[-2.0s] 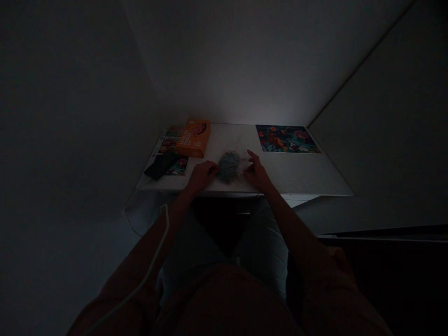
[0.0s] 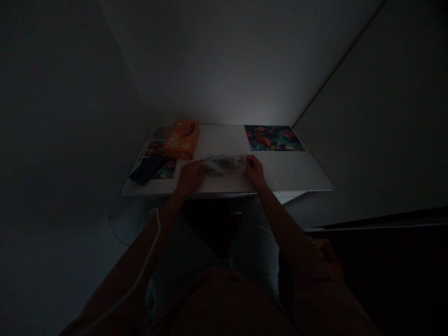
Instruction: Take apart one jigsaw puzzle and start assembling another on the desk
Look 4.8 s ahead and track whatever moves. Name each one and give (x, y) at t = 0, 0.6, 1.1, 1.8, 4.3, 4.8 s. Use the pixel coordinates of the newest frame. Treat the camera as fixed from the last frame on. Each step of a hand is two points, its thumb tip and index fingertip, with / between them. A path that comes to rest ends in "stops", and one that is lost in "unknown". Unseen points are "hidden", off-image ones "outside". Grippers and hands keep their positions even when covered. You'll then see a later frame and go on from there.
clear plastic bag: (225, 164) (216, 162) (218, 141) (224, 101) (212, 159) (210, 159)
pile of loose puzzle pieces: (224, 165) (214, 162) (213, 156) (210, 148) stops
colorful assembled jigsaw puzzle: (274, 138) (274, 138) (274, 138) (274, 138) (272, 149) (267, 157)
left hand: (203, 168)/(206, 162) (197, 163)/(197, 167) unknown
right hand: (242, 159)/(242, 161) (255, 154)/(254, 159) (233, 162)/(234, 162) (231, 166)/(232, 160) (269, 159)/(266, 156) (271, 146)/(271, 142)

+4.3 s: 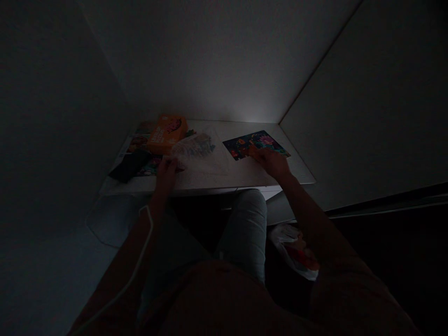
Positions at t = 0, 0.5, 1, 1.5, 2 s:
colorful assembled jigsaw puzzle: (256, 144) (249, 150) stops
orange puzzle section: (256, 151) (256, 143) (228, 142) (231, 140) hidden
right hand: (255, 155)/(253, 152) (257, 142)/(258, 138) (228, 143)/(227, 136) (230, 137)/(230, 130) (201, 144)/(197, 131)

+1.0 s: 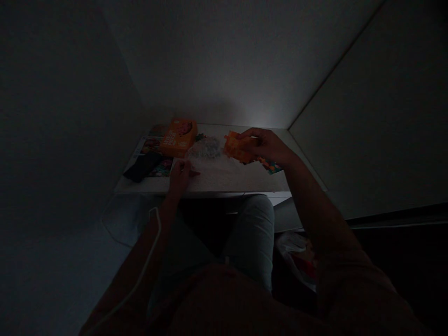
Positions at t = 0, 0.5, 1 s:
right hand: (240, 148)/(239, 140) (243, 142)/(243, 135) (213, 147)/(209, 135)

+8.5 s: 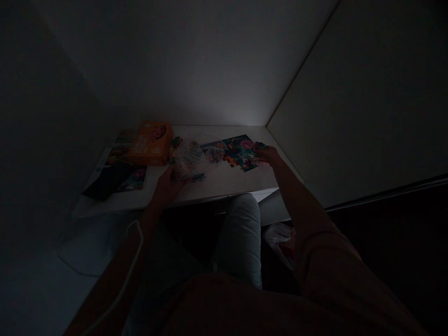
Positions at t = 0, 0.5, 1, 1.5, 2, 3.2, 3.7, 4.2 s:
clear plastic bag: (195, 158) (195, 157) (196, 158) (194, 159) (193, 159) (184, 160) (182, 161) (188, 161)
teal puzzle corner section: (260, 149) (267, 142) (241, 143) (206, 145) hidden hidden hidden hidden
left hand: (191, 177)/(183, 171) (190, 177)/(183, 170) (190, 178)/(183, 170) (189, 178)/(183, 172) (189, 178)/(182, 170) (169, 169)/(171, 170) (162, 164)/(165, 167) (169, 167)/(169, 164)
right hand: (254, 152)/(257, 151) (258, 144)/(262, 143) unknown

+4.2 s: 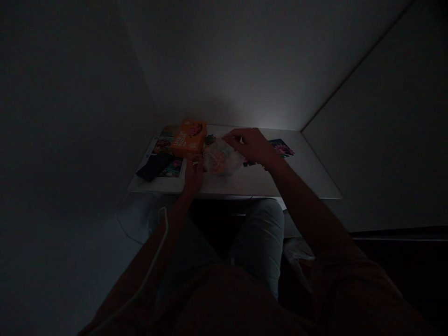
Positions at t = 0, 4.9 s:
left hand: (204, 160)/(204, 157) (216, 171)/(206, 161)

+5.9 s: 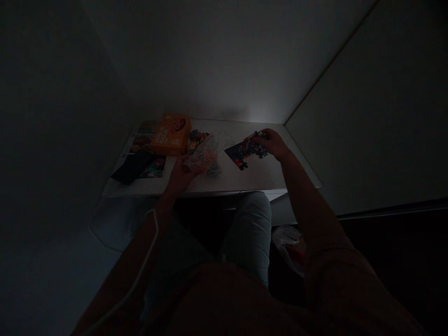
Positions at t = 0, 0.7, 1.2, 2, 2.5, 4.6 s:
dark multicolored puzzle section: (257, 143) (233, 127) (213, 137) hidden hidden hidden
left hand: (203, 170)/(191, 159) (203, 171)/(191, 159) (202, 171)/(191, 159) (197, 163)/(186, 159) stops
right hand: (251, 139)/(257, 137) (227, 131)/(229, 119) (206, 148)/(201, 135) (209, 162)/(199, 123) (234, 158)/(239, 150) (253, 140)/(252, 131)

